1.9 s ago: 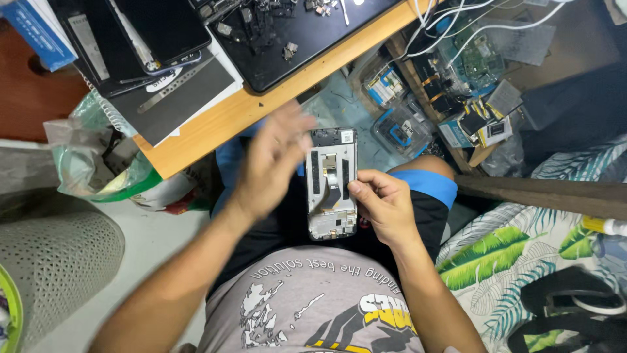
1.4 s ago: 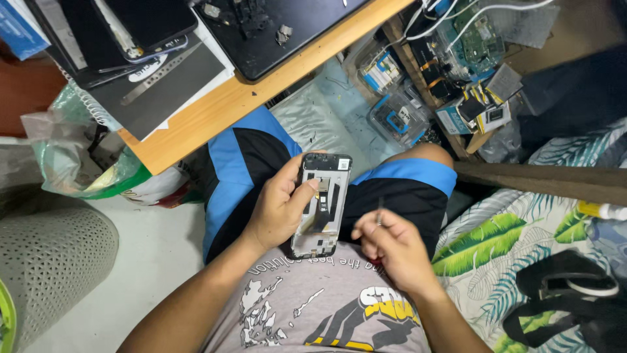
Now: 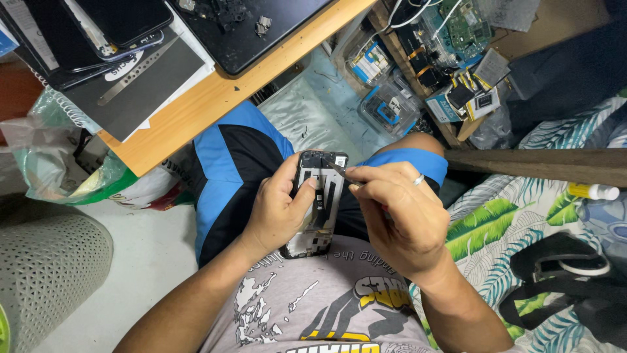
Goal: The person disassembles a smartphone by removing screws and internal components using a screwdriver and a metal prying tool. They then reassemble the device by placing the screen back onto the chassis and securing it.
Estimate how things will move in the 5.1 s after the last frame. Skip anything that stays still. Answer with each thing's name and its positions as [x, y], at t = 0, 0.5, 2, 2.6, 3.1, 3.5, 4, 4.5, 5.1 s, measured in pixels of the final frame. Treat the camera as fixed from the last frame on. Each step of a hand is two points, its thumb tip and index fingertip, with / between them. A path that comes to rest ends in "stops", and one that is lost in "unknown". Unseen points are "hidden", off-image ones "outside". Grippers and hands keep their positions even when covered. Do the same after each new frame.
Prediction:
opened smartphone chassis: [315, 204] [316, 205] [318, 199] [330, 197] [335, 188] [320, 198] [320, 211] [323, 217] [327, 224]
red-capped precision screwdriver: [361, 184] [354, 178] [361, 183] [372, 181] [378, 177] [361, 182] [369, 186] [376, 186] [378, 188]
small black plastic phone cover piece: [323, 159] [325, 162] [321, 151] [334, 150] [342, 143] [322, 151] [326, 166] [331, 176] [340, 186]
left hand: [313, 180]/[320, 158] [315, 182]/[320, 158] [307, 172]/[308, 169] [238, 4]/[231, 6] unknown
right hand: [356, 185]/[363, 186] [356, 189]/[363, 179] [343, 186]/[340, 183] [345, 185]/[343, 169] [353, 179]/[349, 164] [336, 190]/[336, 172] [343, 180]/[355, 158] [354, 184]/[364, 168] [347, 198]/[364, 176]

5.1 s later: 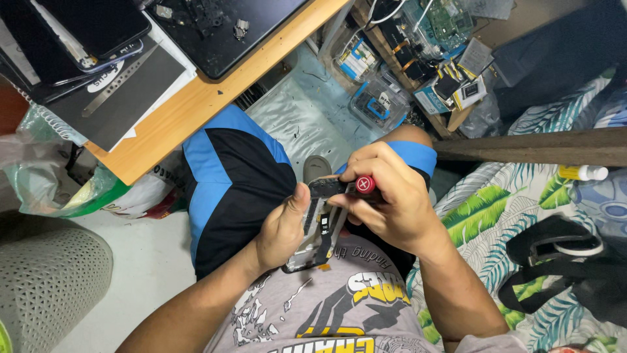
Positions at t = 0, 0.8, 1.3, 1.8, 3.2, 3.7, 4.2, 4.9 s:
opened smartphone chassis: [317, 225] [319, 224] [312, 218] [316, 212] [304, 208] [283, 193] [283, 198] [293, 200]
red-capped precision screwdriver: [364, 186] [356, 164] [335, 198] [371, 148] [381, 133] [216, 39] [237, 53] [345, 158]
small black plastic phone cover piece: [328, 186] [330, 183] [317, 166] [337, 143] [354, 146] [292, 105] [227, 62] [227, 62]
left hand: [298, 185]/[347, 198] [301, 179]/[349, 194] [295, 162]/[334, 187] [292, 160]/[342, 168] [271, 154]/[322, 145] [243, 145]/[302, 147] [242, 149]/[303, 151] [261, 154]/[313, 157]
right hand: [335, 198]/[349, 175] [335, 198]/[350, 175] [328, 179]/[330, 155] [350, 146]/[349, 148] [356, 126]/[352, 135] [222, 45]/[238, 40] [249, 57]/[252, 46] [324, 162]/[320, 151]

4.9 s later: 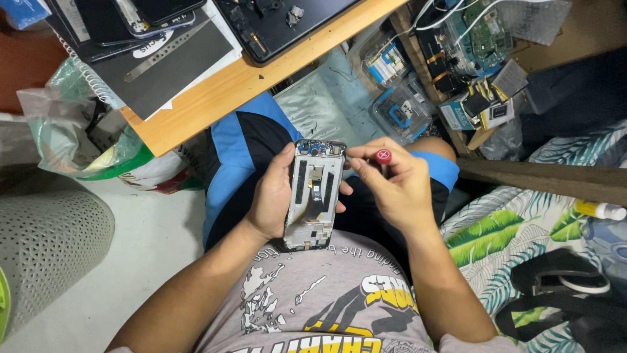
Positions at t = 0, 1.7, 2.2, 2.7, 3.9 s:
opened smartphone chassis: [313, 195] [295, 189] [285, 182] [290, 179] [290, 181]
red-capped precision screwdriver: [383, 160] [370, 42] hidden hidden outside
left hand: [288, 144]/[340, 155] [267, 141]/[317, 147] [260, 136]/[308, 144] [266, 130]/[312, 135] [267, 131]/[313, 141]
right hand: [352, 161]/[348, 150] [374, 65]/[367, 44] unknown

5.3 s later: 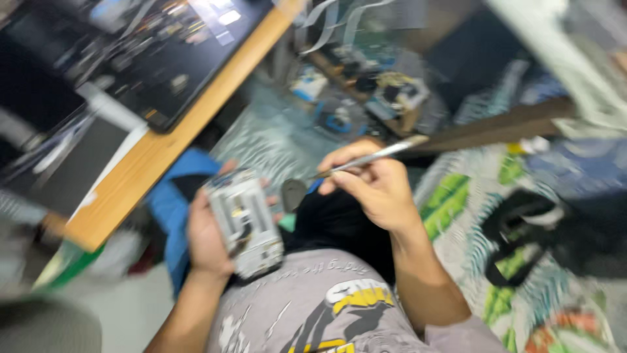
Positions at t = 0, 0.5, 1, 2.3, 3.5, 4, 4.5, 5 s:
opened smartphone chassis: [245, 224] [275, 238] [283, 245] [284, 248] stops
silver metal prying tool: [372, 157] [358, 188] [350, 226] [344, 241] [358, 202] [359, 205] [362, 202] [363, 199]
left hand: [204, 186]/[239, 164] [222, 197]/[266, 175] [234, 200]/[280, 181] [237, 203]/[282, 184] [239, 195]/[280, 177] [243, 199]/[284, 183] [243, 199]/[286, 184] [245, 198]/[289, 186]
right hand: [340, 172]/[337, 162] [316, 189]/[320, 178] [306, 204]/[313, 196] [299, 207]/[306, 198] [315, 201]/[316, 194] stops

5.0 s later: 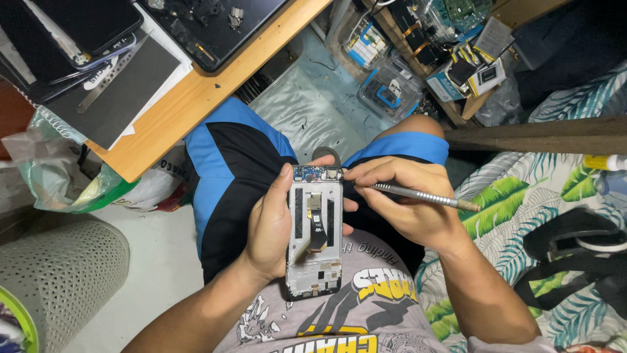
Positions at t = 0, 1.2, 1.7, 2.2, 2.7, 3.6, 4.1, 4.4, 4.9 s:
silver metal prying tool: [416, 195] [422, 194] [419, 191] [413, 204] [426, 191] [423, 214] [419, 235] [427, 234] [424, 234]
left hand: [284, 166]/[333, 160] [290, 173]/[341, 168] [289, 170]/[339, 168] [290, 168]/[337, 169] [288, 163]/[339, 168] [284, 165]/[339, 184] [289, 173]/[342, 187] [292, 177]/[344, 189] [292, 181]/[346, 190]
right hand: [363, 188]/[365, 181] [368, 194]/[370, 186] [364, 192]/[369, 182] [356, 194]/[365, 185] [365, 184]/[376, 179] [358, 192]/[370, 185] [356, 201]/[371, 196] [358, 208]/[375, 200] [360, 208]/[377, 200]

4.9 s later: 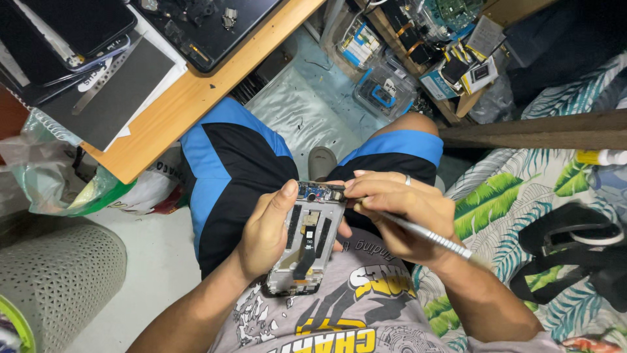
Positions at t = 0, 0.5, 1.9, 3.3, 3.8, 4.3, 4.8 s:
silver metal prying tool: [419, 230] [432, 191] [421, 156] [413, 151] [436, 187] [431, 196] [403, 220]
left hand: [287, 181]/[341, 189] [289, 181]/[344, 197] [289, 177]/[344, 191] [287, 177]/[343, 200] [304, 189]/[329, 173] [301, 187]/[328, 176] [287, 189]/[312, 177]
right hand: [355, 207]/[372, 198] [368, 198]/[378, 191] [372, 188]/[378, 175] [371, 184]/[377, 170] [374, 191]/[382, 181] [365, 190]/[374, 185] [338, 196]/[350, 189]

